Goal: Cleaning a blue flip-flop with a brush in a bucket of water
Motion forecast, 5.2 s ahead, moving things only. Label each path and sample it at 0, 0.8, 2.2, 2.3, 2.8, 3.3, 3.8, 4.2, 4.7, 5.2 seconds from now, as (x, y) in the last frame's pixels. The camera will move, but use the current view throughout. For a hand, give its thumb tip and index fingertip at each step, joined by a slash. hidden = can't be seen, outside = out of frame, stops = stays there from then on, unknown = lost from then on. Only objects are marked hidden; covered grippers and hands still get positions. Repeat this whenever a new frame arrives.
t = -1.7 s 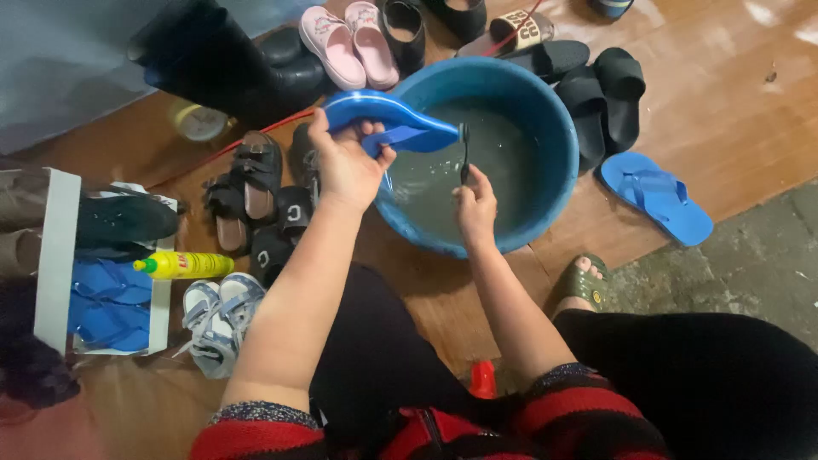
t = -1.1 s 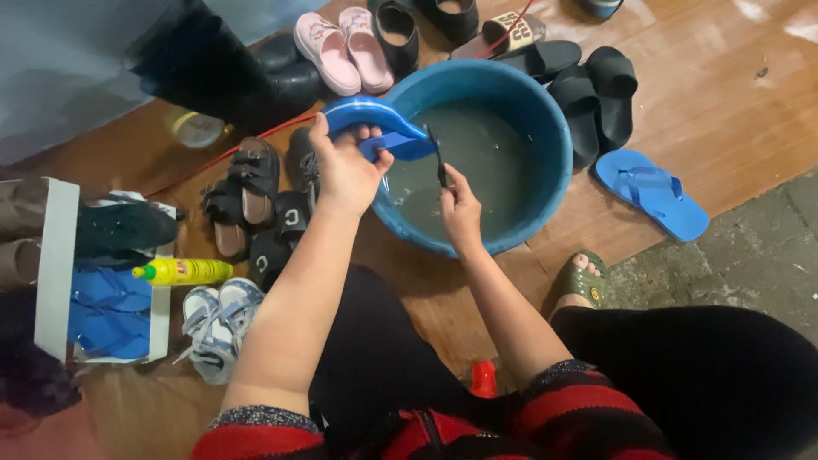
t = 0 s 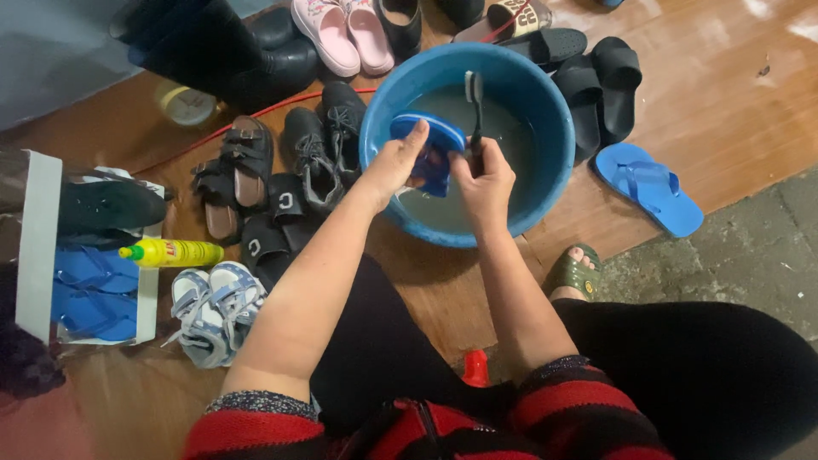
blue flip-flop: (431, 148) (453, 116) (431, 119) (414, 113) (375, 111) (376, 124) (370, 120) (362, 97) (429, 112) (451, 131)
black toothbrush: (477, 118) (525, 118) (473, 172) (481, 145) (448, 123) (462, 119) (453, 123) (464, 121) (489, 119) (497, 119)
left hand: (431, 119)/(439, 157) (452, 123)/(443, 142) (434, 122)/(421, 121) (420, 114)/(408, 116) (390, 97)/(380, 102) (409, 108)/(394, 97) (401, 106)/(388, 95) (410, 117)/(407, 102) (454, 177)/(456, 169) (464, 188)/(461, 184)
right hand: (453, 153)/(464, 142) (485, 145)/(488, 158) (468, 189)/(480, 181) (472, 172)/(487, 158) (472, 169)/(465, 127) (479, 165)/(473, 127) (472, 168)/(465, 132) (489, 164)/(478, 131) (512, 160)/(499, 128) (524, 158)/(512, 131)

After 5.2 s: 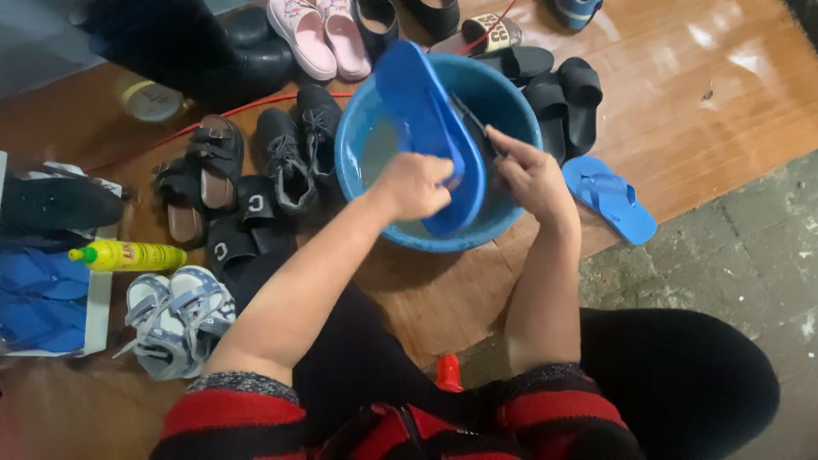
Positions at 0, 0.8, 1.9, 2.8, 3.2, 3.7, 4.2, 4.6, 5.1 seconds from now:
blue flip-flop: (431, 134) (419, 155) (411, 149) (414, 141) (405, 132) (406, 149) (385, 137) (383, 138) (394, 145)
black toothbrush: (476, 124) (436, 117) (452, 138) (474, 130) (447, 163) (469, 128) (446, 150) (447, 152) (481, 124)
left hand: (443, 190)/(440, 186) (433, 153)/(425, 148) (435, 166)/(414, 142) (412, 166)/(409, 141) (420, 170)/(408, 141) (415, 157)/(408, 143) (410, 165)/(413, 152) (410, 159)/(415, 151) (425, 160)/(430, 163)
right hand: (500, 163)/(489, 136) (441, 160)/(469, 112) (472, 172)/(462, 149) (496, 165)/(485, 142) (478, 184)/(462, 165) (485, 164)/(476, 140) (471, 177)/(459, 155) (472, 179)/(460, 159) (497, 162)/(491, 139)

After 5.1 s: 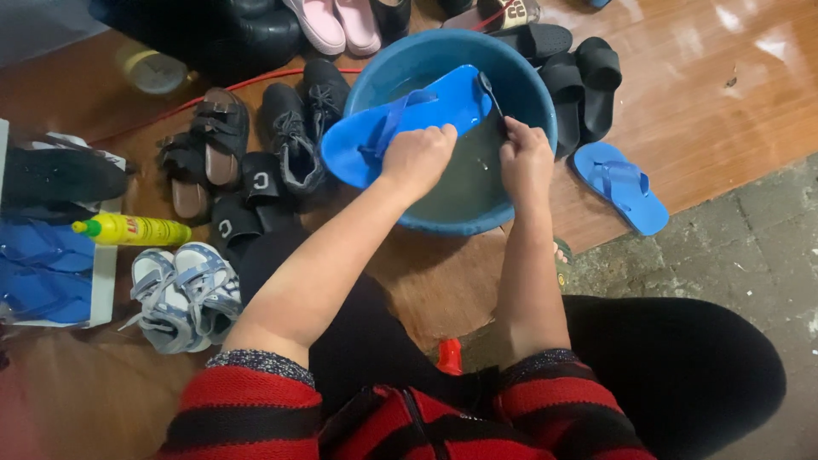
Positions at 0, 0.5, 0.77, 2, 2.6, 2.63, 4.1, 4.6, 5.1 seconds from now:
blue flip-flop: (405, 124) (409, 133) (409, 126) (428, 131) (428, 136) (427, 135) (413, 123) (402, 108) (410, 120)
black toothbrush: (496, 105) (470, 124) (496, 113) (475, 112) (487, 108) (481, 113) (446, 161) (439, 172) (451, 138)
left hand: (436, 141)/(442, 144) (445, 148)/(447, 157) (441, 143)/(444, 151) (427, 144)/(415, 129) (436, 143)/(423, 127) (434, 140)/(421, 125) (423, 111)/(408, 108) (410, 100)/(401, 97) (407, 70)/(402, 110)
right hand: (511, 145)/(506, 121) (489, 154)/(478, 134) (509, 148)/(502, 127) (498, 149)/(489, 124) (507, 146)/(499, 119) (503, 149)/(493, 123) (485, 178)/(466, 162) (482, 184)/(456, 172) (490, 165)/(469, 144)

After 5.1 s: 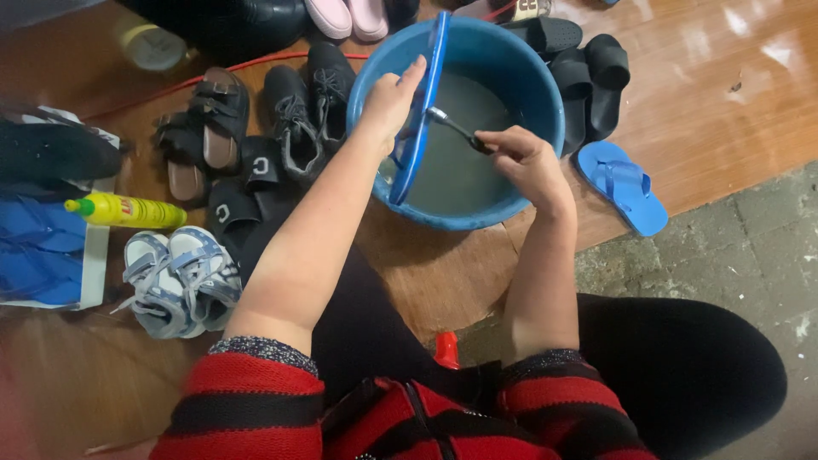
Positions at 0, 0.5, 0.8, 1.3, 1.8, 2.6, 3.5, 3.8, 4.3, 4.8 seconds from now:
blue flip-flop: (419, 109) (435, 121) (436, 126) (416, 112) (396, 82) (431, 107) (439, 122) (422, 105) (406, 83) (419, 86)
black toothbrush: (460, 129) (496, 100) (515, 90) (457, 137) (441, 171) (467, 127) (493, 94) (464, 125) (460, 119) (479, 93)
left hand: (419, 56)/(412, 98) (439, 144)/(421, 123) (449, 148)/(429, 127) (433, 64)/(419, 89) (395, 67)/(383, 66) (443, 64)/(435, 98) (445, 144)/(431, 124) (424, 101)/(415, 94) (404, 68)/(383, 57) (399, 57)/(395, 60)
right hand: (499, 158)/(478, 136) (521, 140)/(513, 114) (532, 137)/(527, 107) (499, 163)/(476, 143) (486, 181)/(460, 170) (501, 155)/(486, 133) (518, 137)/(512, 108) (499, 151)/(481, 130) (468, 158)/(471, 129) (456, 144)/(475, 136)

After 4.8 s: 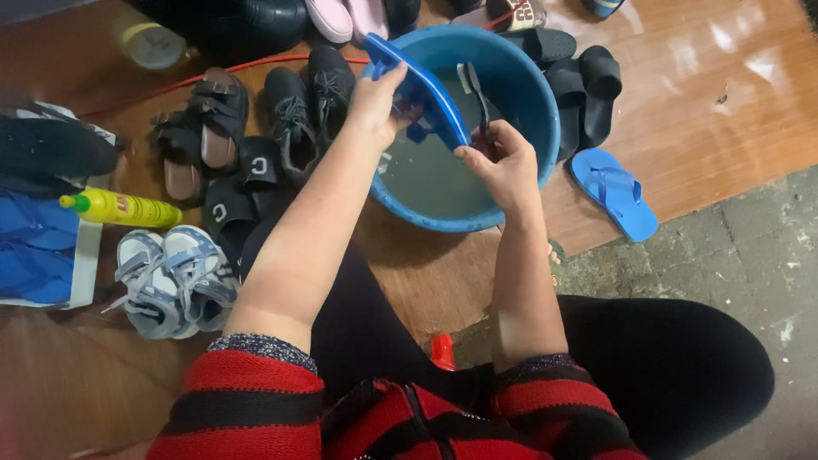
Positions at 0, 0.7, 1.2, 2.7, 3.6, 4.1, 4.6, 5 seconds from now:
blue flip-flop: (421, 92) (447, 114) (433, 103) (424, 61) (414, 75) (415, 62) (416, 83) (412, 100)
black toothbrush: (479, 100) (487, 111) (480, 96) (475, 102) (457, 93) (468, 110) (454, 110) (462, 118)
left hand: (401, 63)/(397, 66) (458, 155)/(444, 146) (451, 118)/(441, 131) (415, 56)/(422, 108) (432, 74)/(435, 121) (411, 46)/(421, 101) (407, 45)/(414, 101) (442, 84)/(427, 138)
right hand: (457, 149)/(475, 142) (486, 136)/(498, 127) (497, 124)/(503, 97) (474, 130)/(468, 129) (462, 131)/(456, 122) (468, 142)/(466, 135) (467, 135)/(472, 124) (481, 129)/(483, 120)

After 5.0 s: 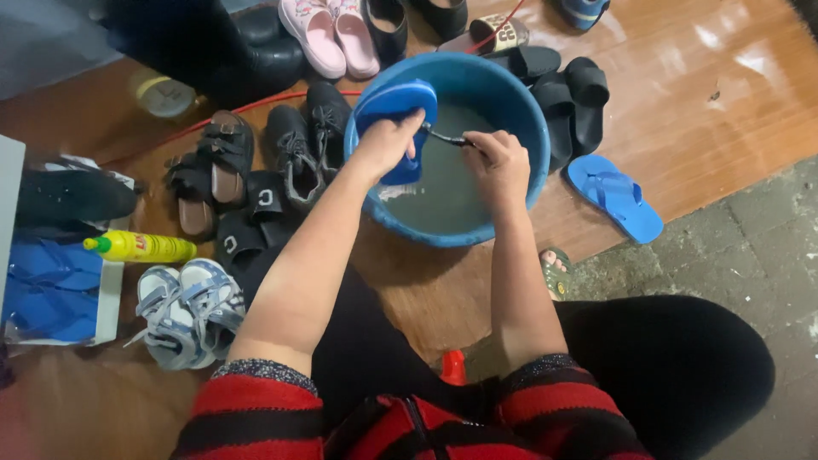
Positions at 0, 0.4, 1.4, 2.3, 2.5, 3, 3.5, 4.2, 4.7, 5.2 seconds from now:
blue flip-flop: (397, 125) (396, 125) (400, 121) (400, 125) (391, 119) (402, 140) (382, 118) (375, 126) (388, 136) (382, 135)
black toothbrush: (449, 138) (442, 155) (453, 123) (447, 127) (435, 162) (447, 131) (437, 178) (443, 182) (428, 125) (436, 143)
left hand: (424, 108)/(415, 159) (403, 90)/(402, 143) (426, 118)/(417, 154) (403, 82)/(403, 141) (386, 76)/(389, 124) (406, 88)/(403, 144) (373, 68)/(381, 127) (387, 73)/(395, 127) (373, 72)/(396, 133) (375, 71)/(386, 126)
right hand: (468, 146)/(469, 138) (466, 160)/(460, 156) (469, 142)/(469, 130) (467, 145)/(464, 137) (454, 172)/(455, 163) (468, 152)/(465, 143) (457, 186)/(456, 180) (454, 194)/(449, 185) (458, 150)/(447, 132) (470, 156)/(455, 143)

